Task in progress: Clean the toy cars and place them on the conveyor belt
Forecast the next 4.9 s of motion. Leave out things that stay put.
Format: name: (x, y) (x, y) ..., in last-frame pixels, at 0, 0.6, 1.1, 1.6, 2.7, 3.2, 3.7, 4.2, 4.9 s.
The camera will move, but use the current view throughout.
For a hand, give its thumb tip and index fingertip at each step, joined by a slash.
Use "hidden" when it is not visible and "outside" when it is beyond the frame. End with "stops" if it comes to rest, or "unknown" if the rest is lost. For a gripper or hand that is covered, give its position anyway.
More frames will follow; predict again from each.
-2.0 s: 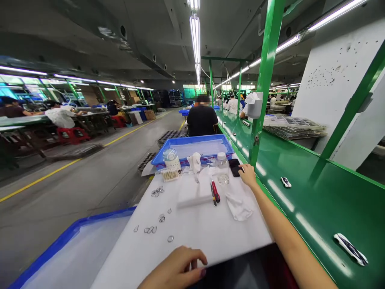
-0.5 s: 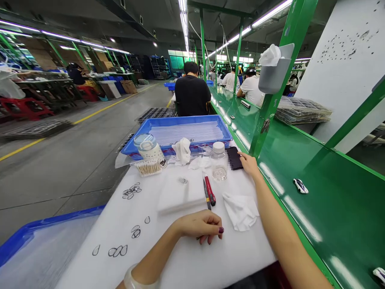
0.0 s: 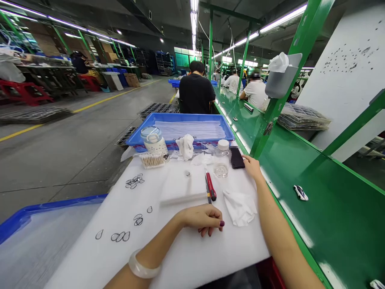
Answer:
black and white toy car: (300, 193) (300, 193) (300, 193) (300, 193) (300, 193) (300, 193) (300, 193) (337, 237) (206, 236)
left hand: (226, 228)/(219, 233) (226, 228)/(220, 233) (227, 227)/(220, 230) (226, 226)/(221, 230) (224, 224)/(222, 230) (224, 223)/(222, 230) (224, 224)/(222, 230) (228, 229)/(222, 233) (213, 222)/(200, 225)
right hand: (241, 159)/(241, 159) (242, 159)/(243, 157) (243, 160)/(241, 157) (246, 162)/(241, 157) (242, 160)/(237, 158) (242, 160)/(237, 159) (243, 160)/(236, 161) (324, 221)/(330, 209) (228, 192)/(225, 189)

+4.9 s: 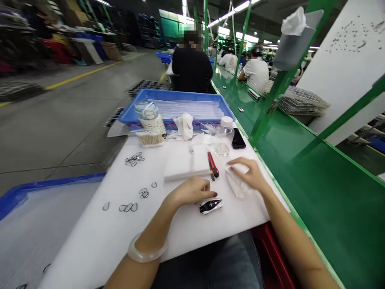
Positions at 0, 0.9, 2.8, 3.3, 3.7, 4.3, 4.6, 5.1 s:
right hand: (231, 167)/(227, 165) (237, 137)/(240, 129) (235, 141)/(238, 126) (237, 141)/(237, 127) (234, 138)/(237, 127) (234, 141)/(236, 127) (232, 140)/(236, 126) (238, 140)/(240, 127)

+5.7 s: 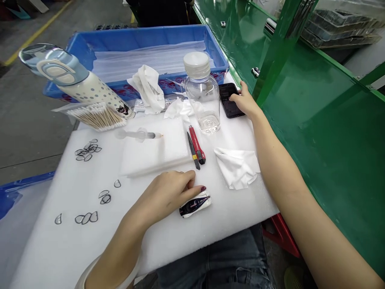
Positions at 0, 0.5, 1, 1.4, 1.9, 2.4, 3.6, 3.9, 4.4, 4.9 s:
right hand: (229, 101)/(234, 80) (236, 99)/(241, 81) (242, 104)/(241, 84) (242, 95)/(240, 88) (243, 104)/(240, 85) (242, 103)/(241, 84) unknown

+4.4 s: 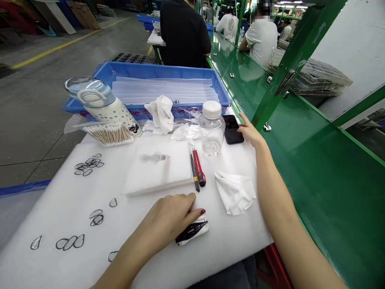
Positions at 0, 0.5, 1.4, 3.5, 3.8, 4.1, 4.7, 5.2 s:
black and white toy car: (267, 127) (267, 127) (267, 127) (267, 127) (267, 127) (267, 127) (288, 156) (252, 167)
left hand: (200, 206)/(186, 217) (199, 206)/(186, 217) (199, 206)/(185, 218) (199, 206)/(185, 218) (199, 207)/(185, 219) (200, 207)/(186, 219) (201, 209)/(187, 219) (181, 246)/(187, 223)
right hand: (238, 132)/(238, 114) (228, 130)/(236, 115) (241, 132)/(240, 115) unknown

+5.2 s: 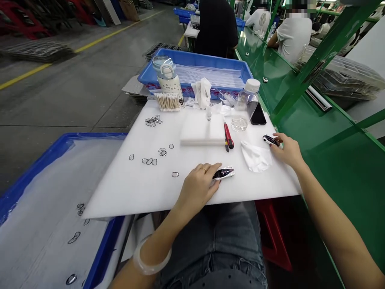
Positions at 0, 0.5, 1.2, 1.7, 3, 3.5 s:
black and white toy car: (223, 173) (220, 189) (225, 184) (227, 184) (226, 189) (218, 182)
clear plastic syringe: (209, 114) (209, 114) (227, 151) (249, 162) (261, 116) (215, 119)
left hand: (216, 180)/(221, 167) (223, 200)/(226, 175) (231, 187)/(226, 174) (230, 185)/(226, 176) (230, 194)/(226, 177) (218, 188)/(220, 171)
right hand: (272, 145)/(272, 136) (208, 122)/(207, 110) (225, 155)/(221, 156) (239, 150)/(246, 174) (248, 104)/(227, 125) (243, 141)/(247, 144)

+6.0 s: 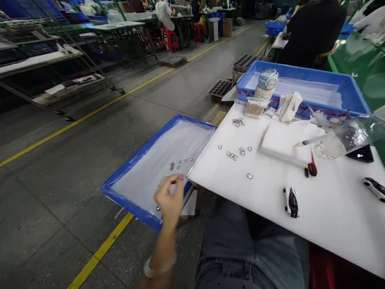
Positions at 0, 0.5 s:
left hand: (180, 177)/(182, 176) (179, 163)/(178, 165)

